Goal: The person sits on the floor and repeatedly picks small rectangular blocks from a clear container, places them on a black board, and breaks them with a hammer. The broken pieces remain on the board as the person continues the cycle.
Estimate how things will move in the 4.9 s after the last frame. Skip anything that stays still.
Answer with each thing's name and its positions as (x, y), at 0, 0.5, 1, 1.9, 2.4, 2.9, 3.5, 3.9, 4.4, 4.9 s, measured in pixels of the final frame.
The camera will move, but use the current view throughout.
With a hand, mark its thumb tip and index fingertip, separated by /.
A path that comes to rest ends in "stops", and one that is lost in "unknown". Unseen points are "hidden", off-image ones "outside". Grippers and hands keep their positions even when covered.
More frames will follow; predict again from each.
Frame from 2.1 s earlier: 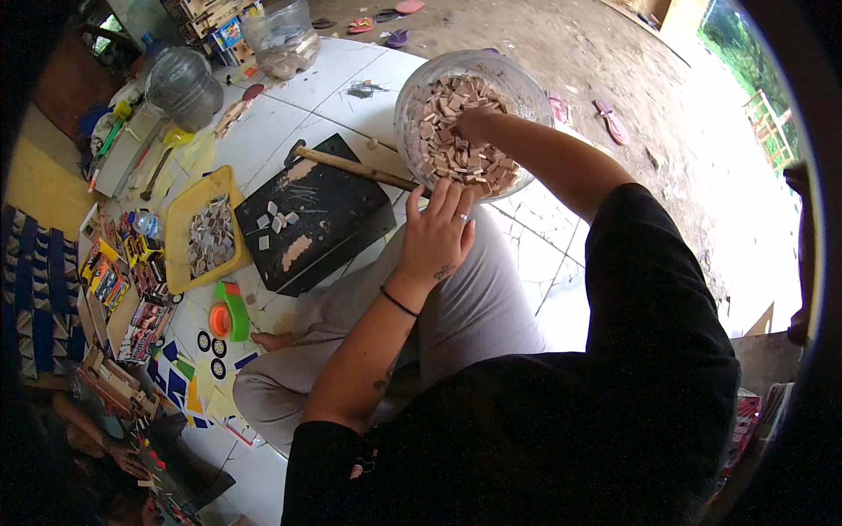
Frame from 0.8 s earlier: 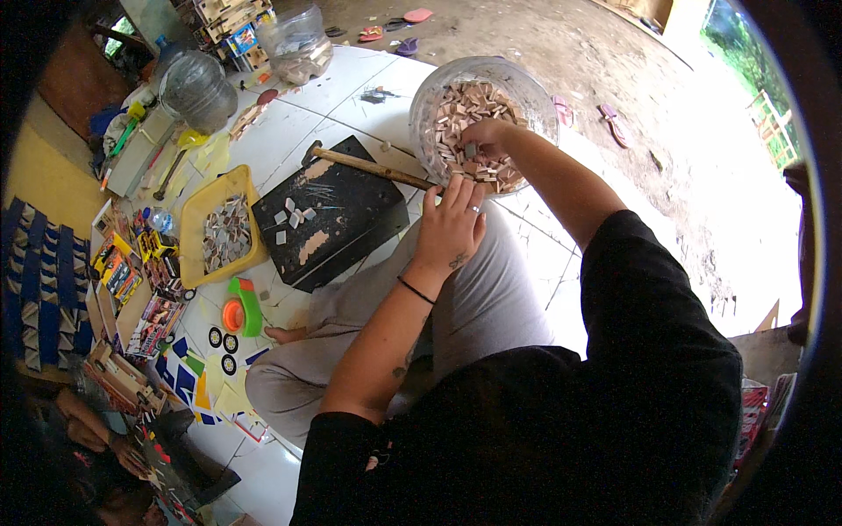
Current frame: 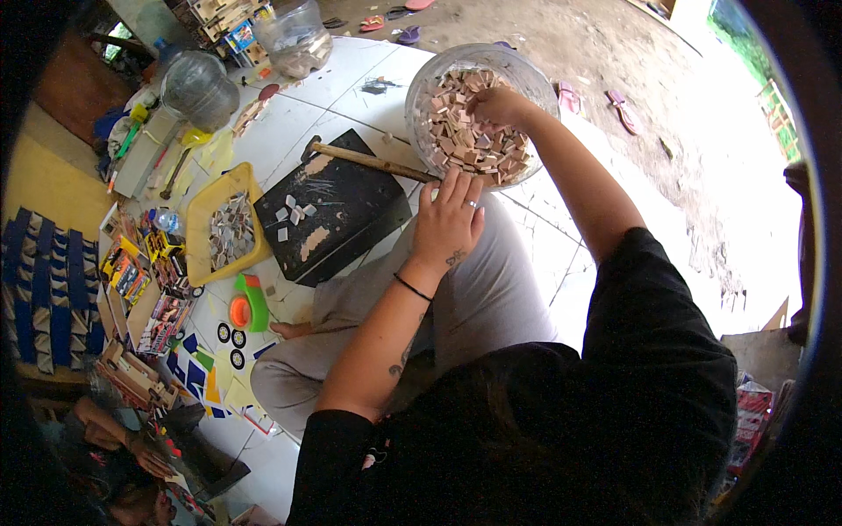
right hand: (465, 116)/(464, 115) (492, 132)/(489, 127) (500, 129)/(503, 120) (495, 107)/(497, 103) (481, 83)/(489, 88) (475, 54)/(463, 64) (475, 106)/(483, 110) (500, 119)/(499, 111) (495, 123)/(497, 120) (470, 102)/(484, 112)

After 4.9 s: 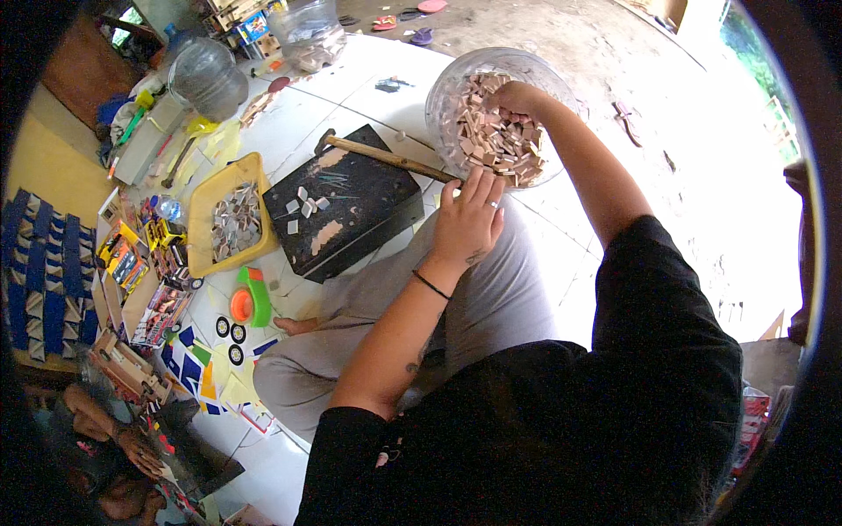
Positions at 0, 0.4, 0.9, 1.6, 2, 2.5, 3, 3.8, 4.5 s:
clear plastic container of wooden blocks: (501, 118) (502, 119) (504, 119) (504, 119) (501, 119) (499, 119) (498, 79) (454, 67) (484, 65)
handful of small gray square blocks: hidden (519, 95) hidden hidden hidden hidden (592, 215) hidden hidden
left hand: (501, 213)/(498, 179) (499, 213)/(497, 181) (498, 213)/(497, 181) (499, 213)/(498, 180) (500, 213)/(498, 180) (502, 210)/(499, 180) (518, 116)/(491, 114) (435, 7)/(406, 27) (433, 25)/(418, 21)
right hand: (488, 105)/(501, 116) (509, 61)/(496, 81) (512, 128)/(514, 127) (492, 129)/(496, 120) (490, 82)/(497, 91) (502, 99)/(509, 89) (601, 193)/(592, 203) (553, 216)/(555, 229) (570, 147)/(562, 146)

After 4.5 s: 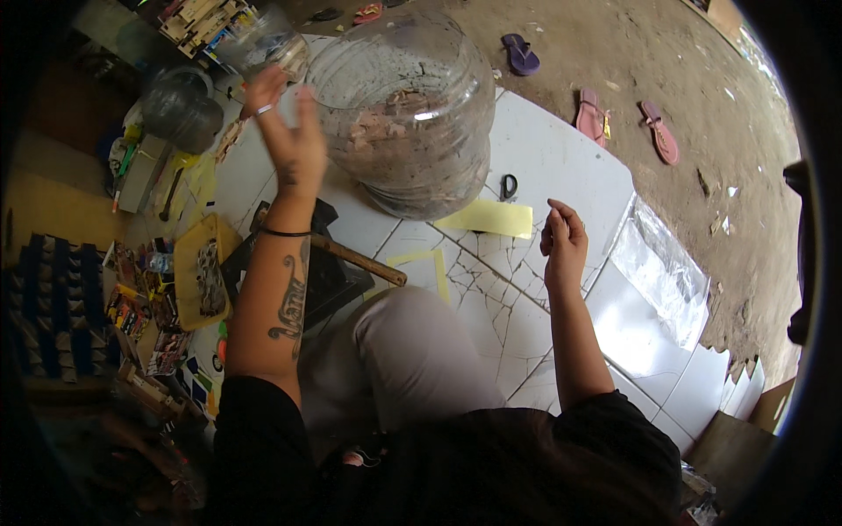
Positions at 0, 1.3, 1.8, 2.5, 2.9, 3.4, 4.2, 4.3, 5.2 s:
clear plastic container of wooden blocks: (405, 118) (448, 152) (494, 178) (529, 245) (542, 243) (524, 375) (519, 406) (523, 409) (527, 422)
left hand: (306, 87)/(303, 74) (316, 160)/(348, 121) (348, 204)/(388, 171) (408, 217)/(434, 175) (526, 358)/(528, 304) (512, 421)/(516, 401) (497, 423)/(500, 413) (494, 427)/(498, 416) (483, 432)/(486, 419)
right hand: (554, 207)/(546, 201) (580, 105)/(567, 92) (588, 100)/(573, 97) (638, 271)/(634, 255) (652, 262)/(644, 249) (508, 274)/(536, 254) (536, 257)/(553, 239) (532, 293)/(553, 278) (498, 264)/(514, 243)

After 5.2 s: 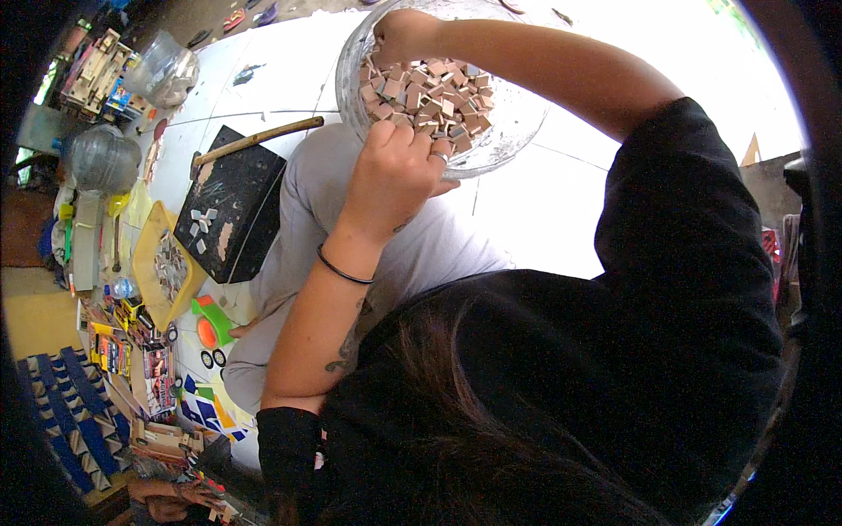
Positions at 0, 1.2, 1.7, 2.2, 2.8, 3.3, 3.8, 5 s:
clear plastic container of wooden blocks: (442, 87) (439, 88) (439, 86) (435, 82) (362, 37) (344, 29) (350, 51) (359, 74)
handful of small gray square blocks: hidden hidden hidden hidden (175, 197) (218, 234) (210, 231) (210, 231)
small pinkish-tan square block: hidden hidden hidden hidden hidden hidden (188, 275) (130, 172)
left hand: (445, 187)/(431, 155) (446, 183)/(432, 149) (447, 184)/(430, 152) (453, 184)/(435, 148) (437, 70)/(422, 46) (418, 37)/(407, 26) (425, 45)/(403, 36) (437, 66)/(412, 44)
right hand: (381, 66)/(388, 53) (390, 77)/(392, 70) (377, 67)/(370, 64) (410, 57)/(405, 45) (153, 209)/(167, 206) (228, 230)/(215, 234) (164, 209)/(138, 210) (173, 138)/(170, 139)

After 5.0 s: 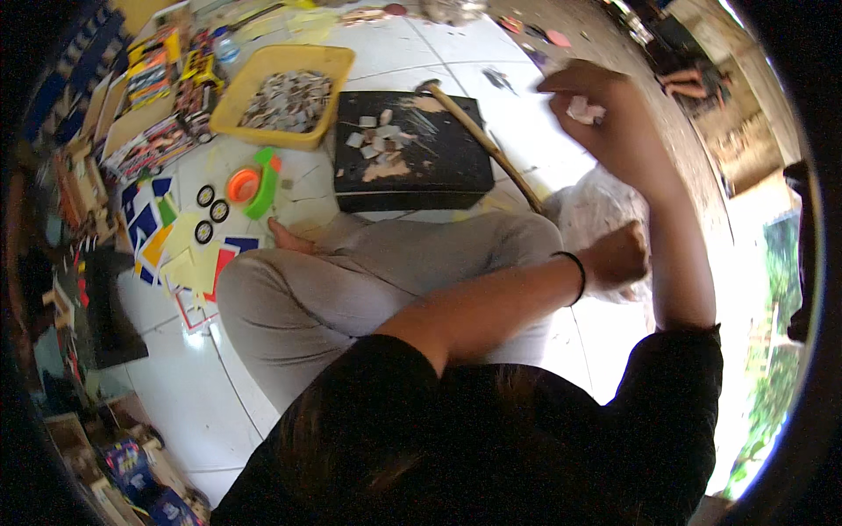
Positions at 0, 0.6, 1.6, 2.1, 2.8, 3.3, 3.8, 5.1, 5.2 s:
clear plastic container of wooden blocks: (605, 230) (630, 273) (628, 282) (627, 274) (624, 282) (622, 283) (622, 283) (619, 293) (621, 294)
left hand: (640, 288)/(646, 263) (590, 321)/(586, 314) (590, 329)/(583, 328) (584, 344)/(593, 321) (576, 345)/(585, 322) (572, 345)/(581, 322) (577, 344)/(584, 325) (571, 340)/(572, 333) (574, 337)/(573, 334)
right hand: (557, 113)/(551, 105) (636, 286)/(630, 280) (609, 284)/(609, 274) (582, 269)/(588, 265) (613, 254)/(608, 247) (597, 242)/(598, 245) (584, 248)/(582, 245) (558, 286)/(557, 281) (561, 284)/(559, 279)

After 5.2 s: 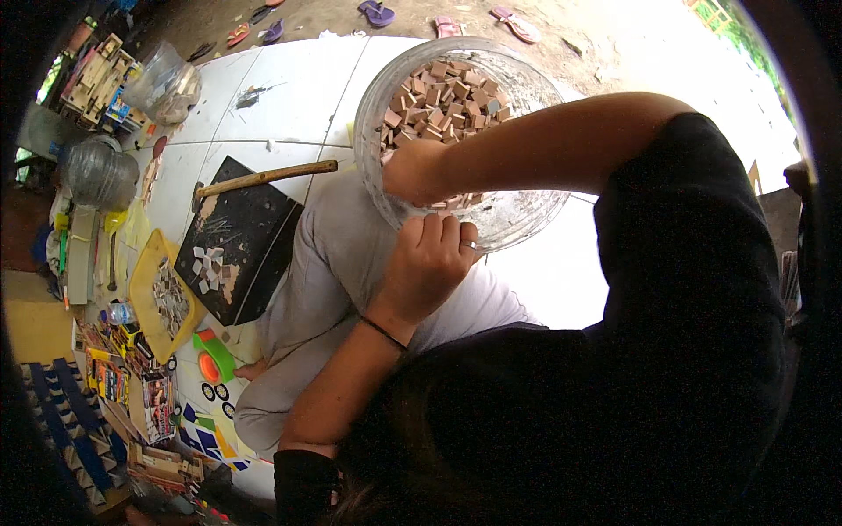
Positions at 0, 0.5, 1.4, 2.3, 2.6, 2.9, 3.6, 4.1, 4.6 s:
left hand: (459, 236)/(454, 235) (472, 254)/(450, 240) (478, 235)/(457, 210) (471, 222)/(461, 222) (471, 217)/(458, 217) (488, 224)/(464, 205) (488, 226)/(465, 196) (484, 229)/(464, 203) (480, 233)/(462, 204)
right hand: (416, 192)/(414, 187) (424, 149)/(419, 165) (504, 132)/(506, 124) (502, 184)/(503, 164) (507, 143)/(507, 125) (486, 94)/(492, 91) (480, 121)/(492, 99) (496, 129)/(503, 123) (496, 148)/(500, 130)

